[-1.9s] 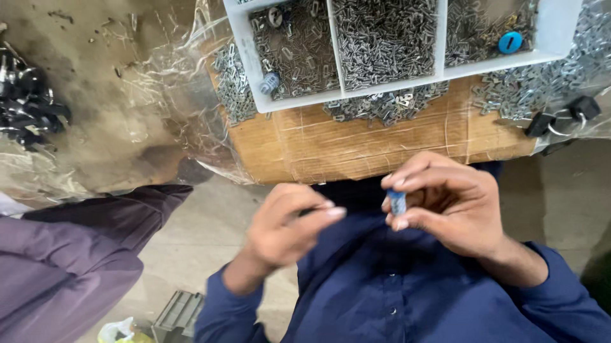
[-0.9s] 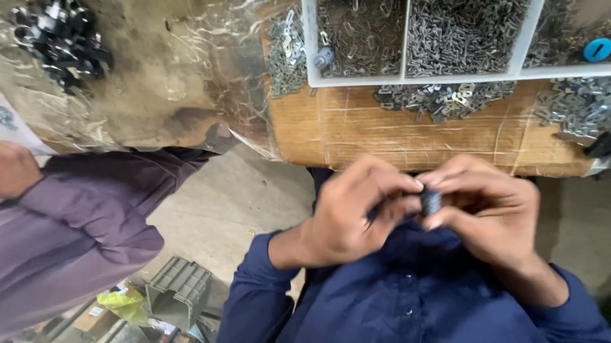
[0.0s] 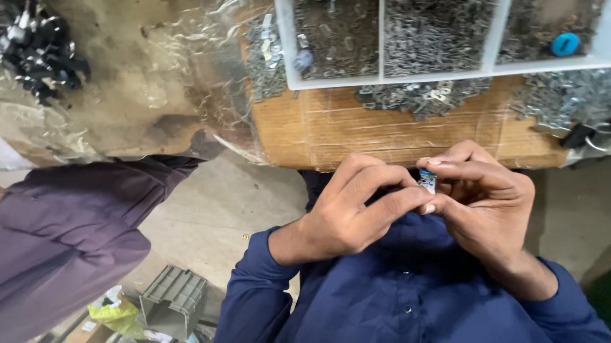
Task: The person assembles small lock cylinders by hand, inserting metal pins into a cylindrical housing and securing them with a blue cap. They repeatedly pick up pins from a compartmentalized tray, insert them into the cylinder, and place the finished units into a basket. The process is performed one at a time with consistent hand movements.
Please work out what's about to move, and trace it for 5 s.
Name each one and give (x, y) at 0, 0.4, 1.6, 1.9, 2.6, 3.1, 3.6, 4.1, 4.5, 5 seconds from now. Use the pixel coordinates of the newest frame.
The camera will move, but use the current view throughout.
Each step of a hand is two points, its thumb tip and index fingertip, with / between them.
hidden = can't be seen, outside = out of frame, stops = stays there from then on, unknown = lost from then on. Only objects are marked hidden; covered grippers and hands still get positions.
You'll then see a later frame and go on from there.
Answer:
lock cylinder with blue cap: (427, 181) (416, 186) (467, 183) (440, 219) (479, 203) (469, 206) (466, 201) (455, 191) (483, 227) outside
pair of black-headed keys on a ring: (587, 137) (587, 137) (587, 137) (587, 137) (587, 137) (587, 137) (587, 137) (587, 137) (587, 137) outside
left hand: (407, 194)/(423, 188) (395, 199)/(400, 193) (459, 192)/(482, 189) (440, 220)/(446, 202) (418, 176)/(421, 140) (413, 178)/(417, 146) (412, 176)/(422, 157) (438, 211)/(464, 205) (495, 243)/(529, 237) (596, 171)/outside
right hand: (425, 199)/(433, 167) (413, 205)/(419, 173) (462, 200)/(478, 169) (444, 222)/(451, 195) (468, 212)/(484, 190) (461, 212)/(475, 191) (459, 212)/(473, 187) (453, 206)/(465, 176) (479, 233)/(494, 203) (610, 198)/(607, 182)

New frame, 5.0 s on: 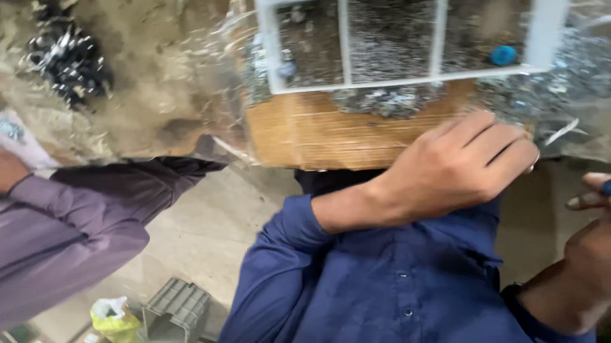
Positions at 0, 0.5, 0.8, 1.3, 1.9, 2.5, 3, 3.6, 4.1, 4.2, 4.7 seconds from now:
lock cylinder with blue cap: (605, 189) (361, 199) (395, 195) (465, 206) (539, 198) hidden hidden hidden hidden hidden hidden
lock cylinder with blue cap: (286, 71) (286, 71) (286, 71) (286, 71) (373, 40) outside (496, 0) (494, 10) (487, 27) (484, 31) (495, 6)
pair of black-headed keys on a ring: (554, 138) (325, 205) (337, 202) (406, 217) hidden hidden hidden hidden hidden hidden hidden
left hand: (520, 167)/(527, 144) (337, 201)/(319, 191) (359, 198)/(338, 194) (456, 225)/(437, 216) (297, 122)/(299, 110) (418, 78)/(403, 56) (425, 41)/(427, 19) (458, 18)/outside (458, 15)/(457, 4) (460, 14)/outside (433, 37)/(424, 15)
right hand: (586, 206)/(582, 190) (365, 195)/(373, 183) (400, 186)/(413, 182) (472, 197)/(486, 198) (463, 192)/(478, 158) outside (472, 25)/outside (482, 25)/outside (469, 43)/(515, 7) (465, 48)/(510, 15) (483, 22)/outside

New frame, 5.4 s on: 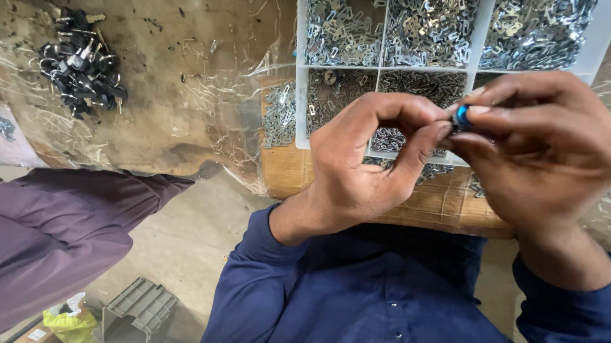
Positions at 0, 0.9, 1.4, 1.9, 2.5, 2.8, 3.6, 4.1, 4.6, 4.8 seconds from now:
lock cylinder with blue cap: (458, 120) (464, 110) (458, 122) (468, 112) (465, 112) (471, 108) (467, 114) (471, 106) (448, 123) (470, 107)
left hand: (442, 129)/(426, 114) (435, 115)/(435, 96) (446, 127)/(439, 108) (442, 119)/(426, 101) (450, 125)/(426, 115) (427, 116)/(426, 100) (440, 118)/(425, 94) (444, 119)/(435, 103) (437, 129)/(428, 109) (421, 127)/(422, 105)
right hand: (451, 135)/(477, 119) (455, 127)/(492, 98) (454, 131)/(485, 112) (460, 127)/(497, 92) (454, 129)/(491, 101) (463, 126)/(495, 92) (455, 127)/(496, 97) (455, 123)/(496, 92) (449, 136)/(460, 122) (460, 125)/(489, 96)

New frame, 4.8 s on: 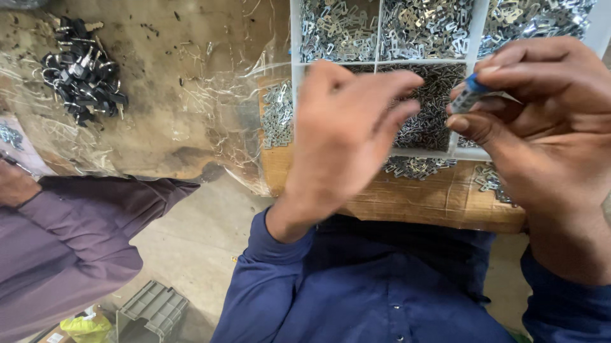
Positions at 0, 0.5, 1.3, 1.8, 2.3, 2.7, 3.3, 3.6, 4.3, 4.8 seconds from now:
lock cylinder with blue cap: (468, 94) (475, 99) (462, 115) (593, 232) (506, 247) outside (549, 238) (385, 248) (362, 249) (374, 236)
pair of black-headed keys on a ring: hidden hidden hidden hidden hidden (547, 189) (505, 202) stops
left hand: (418, 117)/(417, 95) (447, 95)/(433, 77) (440, 126)/(433, 108) unknown
right hand: (458, 114)/(486, 82) (459, 114)/(514, 80) (453, 128)/(485, 110) (566, 246)/outside (500, 261)/(525, 244) (584, 223)/outside (517, 242)/(567, 229) (384, 260)/(392, 240) (357, 258)/(364, 241) (374, 249)/(381, 222)

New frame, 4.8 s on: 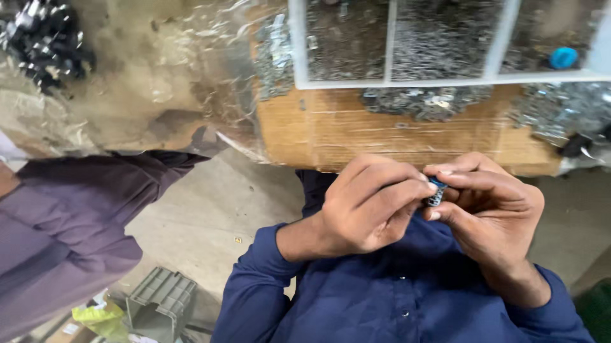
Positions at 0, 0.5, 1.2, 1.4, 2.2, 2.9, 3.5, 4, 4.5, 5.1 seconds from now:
lock cylinder with blue cap: (434, 191) (428, 197) (451, 198) (452, 193) (475, 207) (465, 198) (471, 199) (522, 208) (493, 199) (529, 206)
left hand: (416, 188)/(425, 182) (417, 195)/(426, 188) (386, 182)/(397, 171) (416, 196)/(425, 189) (425, 172)/(430, 133) (366, 179)/(385, 170) (464, 203)/(486, 202) (510, 178)/(525, 144) (490, 202)/(517, 196) (505, 183)/(523, 149)
right hand: (433, 207)/(445, 175) (426, 209)/(433, 181) (451, 213)/(463, 182) (449, 210)/(462, 179) (466, 217)/(483, 193) (461, 214)/(477, 183) (466, 215)/(481, 184) (506, 220)/(526, 196) (487, 213)/(508, 184) (516, 223)/(535, 196)

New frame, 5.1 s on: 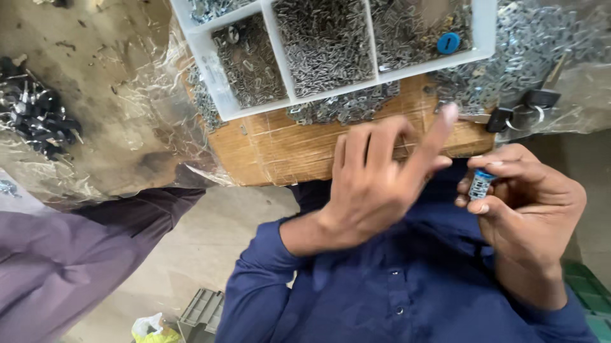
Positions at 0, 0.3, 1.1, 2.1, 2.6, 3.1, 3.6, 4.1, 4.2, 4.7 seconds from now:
lock cylinder with blue cap: (480, 185) (460, 184) (496, 195) (513, 174) (525, 179) (467, 187) (455, 182) (444, 184) (441, 186) (447, 196)
left hand: (439, 168)/(442, 133) (403, 175)/(411, 162) (438, 162)/(440, 130) (390, 209)/(394, 195) (405, 153)/(409, 128) (404, 150)/(406, 139) (401, 215)/(415, 208) (418, 206)/(422, 198) (422, 203)/(430, 196) (434, 209)/(436, 205)
right hand: (471, 203)/(484, 174) (453, 197)/(467, 170) (486, 202)/(503, 174) (504, 191)/(534, 167) (514, 196)/(542, 170) (463, 201)/(476, 175) (454, 198)/(467, 170) (442, 202)/(453, 170) (442, 202)/(452, 172) (444, 210)/(455, 177)

